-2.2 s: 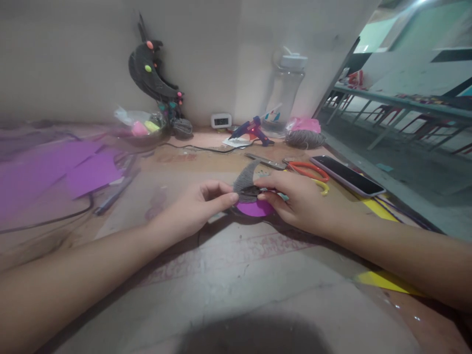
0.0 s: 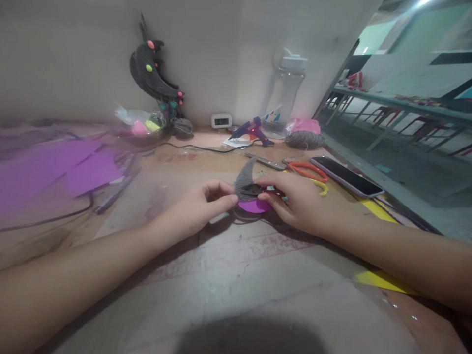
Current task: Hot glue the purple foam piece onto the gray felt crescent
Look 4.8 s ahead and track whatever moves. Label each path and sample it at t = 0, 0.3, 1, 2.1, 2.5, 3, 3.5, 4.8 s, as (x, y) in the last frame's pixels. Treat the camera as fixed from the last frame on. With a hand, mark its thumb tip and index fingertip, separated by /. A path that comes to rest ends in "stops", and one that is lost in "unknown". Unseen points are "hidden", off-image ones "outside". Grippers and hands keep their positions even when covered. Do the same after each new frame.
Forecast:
purple crescent half wrapped in gray yarn: (249, 193) (246, 193) (247, 198) (246, 198) (246, 202) (250, 204) (247, 192) (248, 197)
small pink-handled snips: (265, 191) (260, 190) (266, 192) (265, 192) (267, 208) (268, 201) (269, 201) hidden
left hand: (241, 198)/(236, 202) (241, 200)/(238, 203) (239, 193)/(237, 212) (239, 197)/(234, 211) (239, 200)/(232, 213) (242, 206)/(235, 216) (242, 198)/(237, 207) (240, 200)/(236, 205)
right hand: (262, 193)/(254, 186) (259, 198)/(252, 184) (253, 198)/(246, 188) (254, 197)/(247, 185) (270, 206)/(248, 199) (265, 201)/(244, 193) (259, 205)/(250, 191) (259, 196)/(252, 190)

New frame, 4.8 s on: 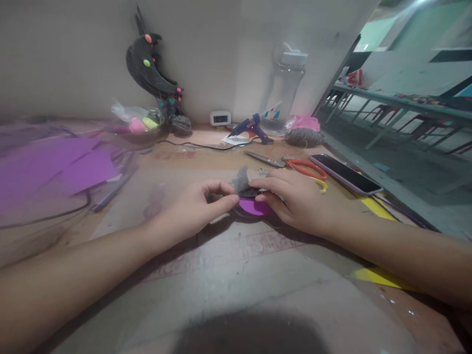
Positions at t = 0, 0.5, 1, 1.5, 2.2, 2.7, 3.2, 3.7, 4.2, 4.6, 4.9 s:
small pink-handled snips: hidden hidden hidden hidden hidden (271, 185) (271, 191) (271, 190) (267, 198) stops
right hand: (259, 194)/(251, 188) (258, 195)/(250, 188) (258, 194)/(250, 189) (256, 197)/(249, 186) (257, 194)/(250, 189) (253, 193)/(258, 185) (256, 194)/(258, 199) (256, 193)/(259, 198) (265, 202)/(255, 204) (260, 199)/(255, 201) (259, 197)/(255, 201)

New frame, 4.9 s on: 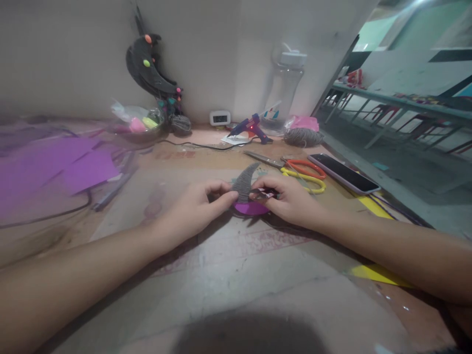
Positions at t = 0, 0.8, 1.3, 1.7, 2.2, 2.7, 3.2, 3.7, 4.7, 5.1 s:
purple crescent half wrapped in gray yarn: (244, 194) (245, 192) (243, 194) (244, 193) (242, 188) (240, 189) (241, 188) (242, 187) stops
small pink-handled snips: (265, 195) (267, 189) (266, 192) (269, 190) (268, 192) (265, 193) (271, 182) hidden (275, 176) (274, 185)
left hand: (238, 195)/(235, 206) (238, 197)/(231, 203) (235, 191)/(231, 204) (237, 193)/(233, 202) (233, 182)/(235, 195) (234, 191)/(229, 199) (233, 189)/(230, 199) (236, 190)/(231, 198) (234, 186)/(234, 193) (233, 184)/(233, 190)
right hand: (258, 197)/(254, 200) (259, 194)/(256, 197) (258, 195)/(255, 198) (256, 192)/(256, 198) (261, 196)/(253, 197) (265, 198)/(252, 196) (260, 188)/(254, 177) (256, 186)/(248, 180) (261, 176)/(259, 172) (257, 187)/(256, 189)

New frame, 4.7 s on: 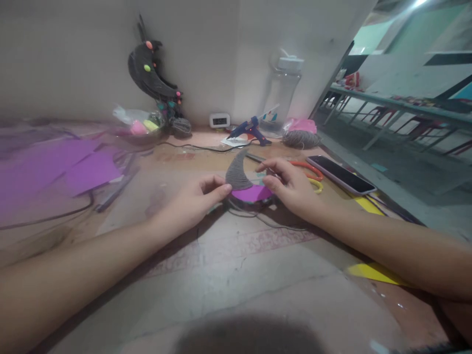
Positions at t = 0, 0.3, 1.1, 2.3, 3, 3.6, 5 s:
purple crescent half wrapped in gray yarn: (241, 185) (241, 185) (233, 188) (226, 184) (224, 184) (223, 179) (220, 185)
blue hot glue gun: (249, 128) (249, 128) (249, 128) (249, 128) (249, 128) (248, 128) (276, 181)
small pink-handled snips: (273, 177) (273, 186) (251, 215) (265, 187) (259, 184) (253, 180) (253, 180)
left hand: (233, 187)/(233, 194) (232, 185)/(232, 190) (237, 188)/(229, 180) (228, 177)/(225, 177) stops
right hand: (260, 178)/(258, 173) (256, 188)/(255, 190) (251, 207)/(240, 203) (250, 190)/(250, 194) (259, 169)/(252, 158) (252, 139)/(254, 131) (264, 191)/(273, 191)

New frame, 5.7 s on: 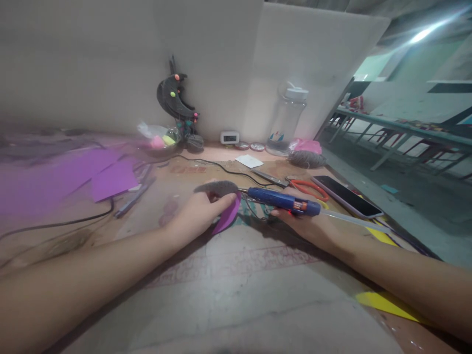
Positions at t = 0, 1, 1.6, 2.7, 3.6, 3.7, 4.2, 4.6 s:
purple crescent half wrapped in gray yarn: (230, 202) (231, 202) (233, 197) (234, 199) (236, 203) (238, 203) (239, 206) (240, 208)
blue hot glue gun: (282, 202) (283, 198) (284, 150) (263, 151) stops
left hand: (235, 195)/(235, 197) (237, 196)/(237, 196) (235, 189)/(231, 200) (235, 190)/(233, 195) (239, 194)/(230, 204) (239, 194)/(230, 205) (240, 197)/(236, 205) (241, 199)/(234, 208)
right hand: (272, 208)/(282, 211) (272, 205)/(278, 207) (280, 160)/(282, 159) (253, 200)/(249, 179) (253, 199)/(252, 202) stops

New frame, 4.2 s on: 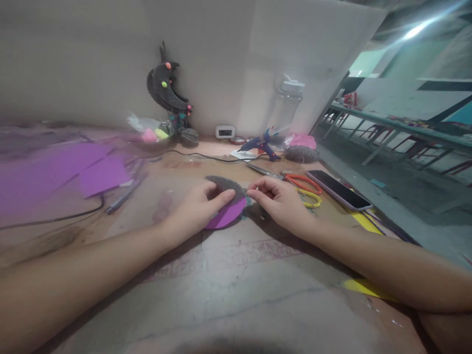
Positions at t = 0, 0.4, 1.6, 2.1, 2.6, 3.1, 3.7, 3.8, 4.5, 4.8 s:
purple crescent half wrapped in gray yarn: (235, 201) (236, 202) (233, 198) (234, 199) (236, 200) (236, 197) (239, 189) (239, 186) (241, 191) (244, 195)
left hand: (236, 191)/(231, 199) (237, 194)/(230, 203) (234, 188)/(230, 195) (235, 191)/(231, 196) (236, 193)/(237, 195) (237, 197)/(236, 194) (232, 189)/(236, 192) (231, 186)/(236, 189) (233, 186)/(236, 192) (235, 194)/(235, 197)
right hand: (247, 192)/(248, 195) (247, 193)/(249, 196) (247, 197)/(245, 186) (248, 196)/(249, 198) (250, 194)/(250, 205) (246, 207)/(248, 208) (246, 222)/(246, 213) (247, 219)/(250, 208) (253, 184)/(252, 193) (262, 177)/(262, 158)

